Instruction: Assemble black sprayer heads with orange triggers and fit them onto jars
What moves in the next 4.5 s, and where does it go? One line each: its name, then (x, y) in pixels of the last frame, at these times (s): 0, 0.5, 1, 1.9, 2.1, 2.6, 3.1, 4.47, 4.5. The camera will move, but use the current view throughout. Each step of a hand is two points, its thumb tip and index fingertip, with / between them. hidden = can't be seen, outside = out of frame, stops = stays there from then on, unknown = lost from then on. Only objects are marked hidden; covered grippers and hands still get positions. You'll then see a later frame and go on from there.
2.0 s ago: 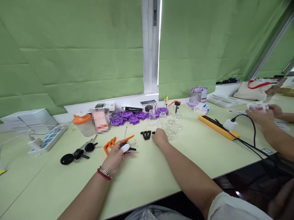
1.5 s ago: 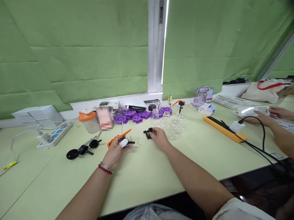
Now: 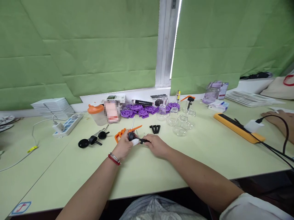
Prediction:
black sprayer head with orange trigger: (131, 136) (131, 136) (133, 138) (139, 131) (140, 132) (139, 134) (142, 135) (139, 134) (139, 134)
black plastic nozzle tube: (144, 141) (144, 141) (144, 143) (144, 144) (145, 146) (146, 147) stops
left hand: (140, 140)/(137, 134) (140, 140)/(136, 134) (141, 142)/(138, 134) (152, 152)/(138, 123) (152, 153)/(140, 123) (152, 153)/(142, 126) (151, 153)/(144, 128) (150, 155)/(141, 129) (151, 155)/(141, 129)
right hand: (146, 143)/(141, 144) (146, 143)/(141, 145) (145, 145)/(136, 139) (143, 142)/(140, 141) stops

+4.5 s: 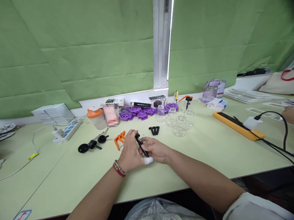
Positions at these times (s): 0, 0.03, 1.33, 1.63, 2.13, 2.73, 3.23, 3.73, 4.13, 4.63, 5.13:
black sprayer head with orange trigger: (137, 136) (137, 136) (134, 152) (135, 151) (141, 150) stops
black plastic nozzle tube: (144, 151) (144, 151) hidden hidden (141, 145) stops
left hand: (150, 157)/(140, 132) (150, 157)/(140, 132) (138, 145)/(137, 144) (137, 141)/(137, 143) (143, 138)/(147, 142) stops
right hand: (141, 147)/(141, 142) (142, 147)/(141, 142) (146, 141)/(145, 142) (148, 143)/(149, 144) (144, 142)/(143, 141) (144, 146)/(143, 143) (145, 147)/(143, 143) (145, 147)/(144, 144) (144, 148)/(144, 144) (145, 147)/(145, 143) (145, 150)/(145, 143)

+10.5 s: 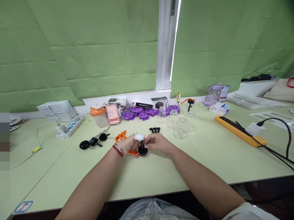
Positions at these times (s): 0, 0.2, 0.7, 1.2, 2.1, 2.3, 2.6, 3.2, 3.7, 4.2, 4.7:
black sprayer head with orange trigger: (142, 150) (142, 150) (143, 151) (143, 151) (143, 150) (142, 150) (142, 149) (141, 140) stops
black plastic nozzle tube: (142, 144) (142, 143) (142, 144) (143, 144) (143, 143) (141, 142) (142, 143) (147, 148) (146, 146) stops
left hand: (145, 137)/(149, 142) (145, 138)/(149, 142) (145, 138)/(149, 141) (145, 137)/(149, 142) (145, 136)/(148, 143) (144, 135)/(149, 142) (144, 136)/(148, 143) (152, 155)/(145, 135) (151, 152)/(145, 136) stops

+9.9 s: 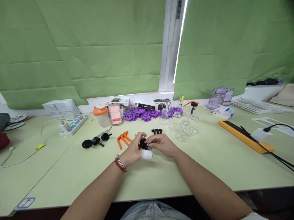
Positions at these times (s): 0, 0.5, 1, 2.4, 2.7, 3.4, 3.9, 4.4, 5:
black sprayer head with orange trigger: (143, 144) (143, 144) (143, 141) (134, 125) stops
black plastic nozzle tube: (147, 149) (147, 148) (147, 148) (139, 127) (139, 128) (143, 129) stops
black sprayer head with dip tube: (105, 137) (105, 137) (105, 137) (105, 137) (105, 137) (108, 134) (109, 132) (134, 133) (136, 135)
orange trigger lever: (126, 134) (126, 134) (126, 134) (126, 134) (126, 134) (125, 136) (128, 129) (157, 125) (155, 127)
left hand: (152, 155)/(148, 138) (153, 155)/(148, 138) (152, 155)/(147, 136) (130, 134)/(128, 131) (122, 131)/(119, 127) (112, 136)/(108, 132) (111, 134)/(109, 128) (130, 140)/(139, 131) (132, 141)/(140, 131)
right hand: (150, 145)/(148, 144) (149, 146)/(147, 144) (149, 144)/(148, 141) (143, 128)/(144, 129) (142, 130)/(143, 131) (130, 140)/(131, 140) (132, 133)/(134, 137) (158, 132)/(159, 135) (156, 134)/(156, 136)

